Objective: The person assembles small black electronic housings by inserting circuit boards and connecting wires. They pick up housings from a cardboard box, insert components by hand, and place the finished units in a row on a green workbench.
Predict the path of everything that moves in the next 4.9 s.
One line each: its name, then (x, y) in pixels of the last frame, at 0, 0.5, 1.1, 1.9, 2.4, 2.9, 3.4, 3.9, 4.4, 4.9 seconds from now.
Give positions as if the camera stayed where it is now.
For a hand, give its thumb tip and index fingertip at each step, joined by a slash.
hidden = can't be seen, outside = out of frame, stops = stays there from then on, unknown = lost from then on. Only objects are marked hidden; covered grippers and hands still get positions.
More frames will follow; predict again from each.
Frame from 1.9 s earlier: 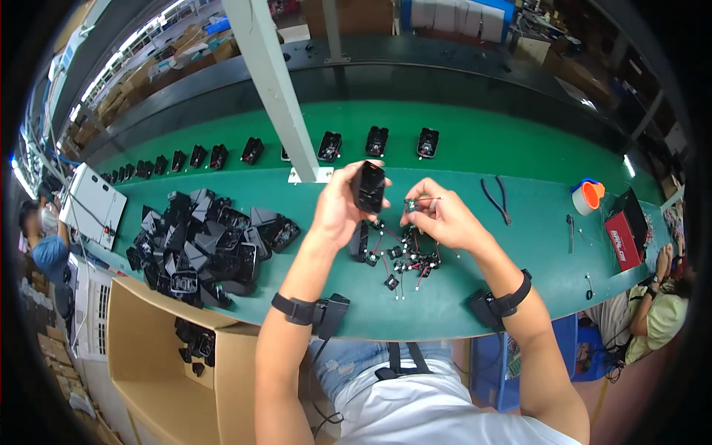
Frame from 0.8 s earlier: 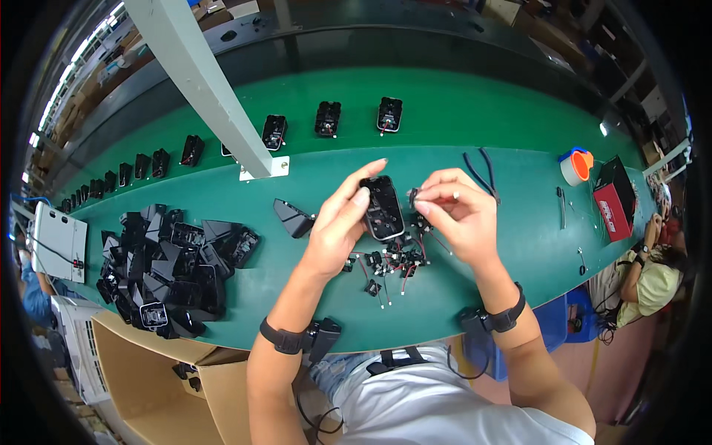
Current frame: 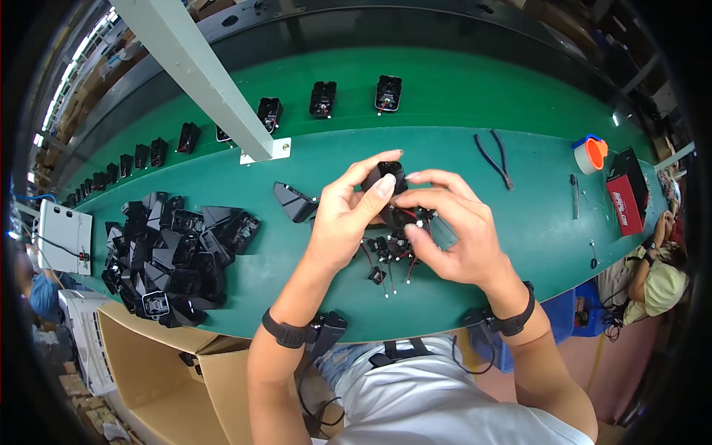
black plastic housing: (389, 191) (339, 224) (368, 129) (389, 108) stops
black plastic housing: (294, 201) (294, 201) (298, 191) (307, 169) (297, 162) (360, 204) (355, 191) (361, 207) (368, 228) (375, 228)
small circuit board with wires: hidden hidden hidden hidden (362, 188) (395, 181) (385, 199) (395, 192) (396, 218) (387, 223)
left hand: (388, 180)/(397, 156) (392, 177)/(392, 149) (325, 158)/(311, 128) (325, 177)/(316, 130) (323, 173)/(315, 126) (395, 211)/(389, 174) (386, 208)/(376, 149) (389, 224)/(385, 150) (350, 189)/(390, 166) (361, 184)/(378, 149)
right hand: (408, 228)/(405, 209) (399, 240)/(395, 212) (408, 153)/(409, 129) (407, 206)/(392, 186) (366, 195)/(365, 179) (409, 188)/(399, 172) (403, 203)/(386, 191) (404, 197)/(403, 181) (402, 223)/(399, 210) (398, 221)/(398, 214)

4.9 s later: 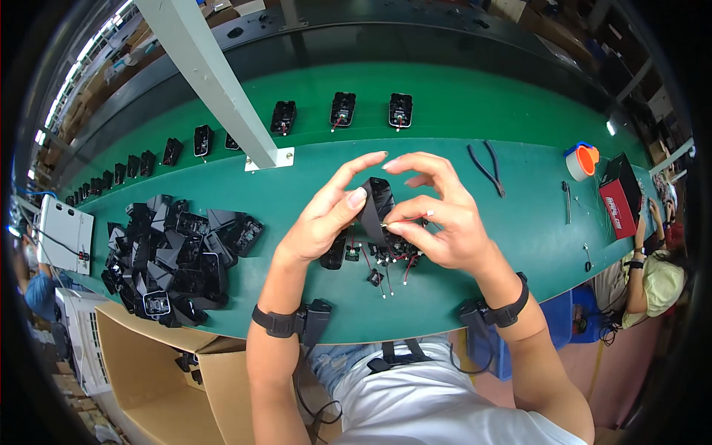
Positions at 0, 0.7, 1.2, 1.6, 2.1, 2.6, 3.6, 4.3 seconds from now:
black plastic housing: (376, 208) (357, 205) (437, 109) (437, 120) stops
black plastic housing: (334, 251) (334, 251) (334, 251) (334, 251) (334, 251) (334, 251) (334, 251) (400, 208)
small circuit board with wires: hidden hidden hidden hidden (392, 209) (395, 207) (415, 221) (426, 215)
left hand: (362, 187)/(378, 157) (370, 180)/(374, 159) outside outside outside outside (348, 278)/(327, 215) (403, 212)/(415, 179)
right hand: (396, 223)/(396, 215) (401, 233)/(391, 215) (438, 129)/(441, 116) (453, 127)/(451, 107) (388, 224)/(388, 202) (395, 208)/(390, 205) (422, 222)/(417, 217) (434, 217)/(437, 212)

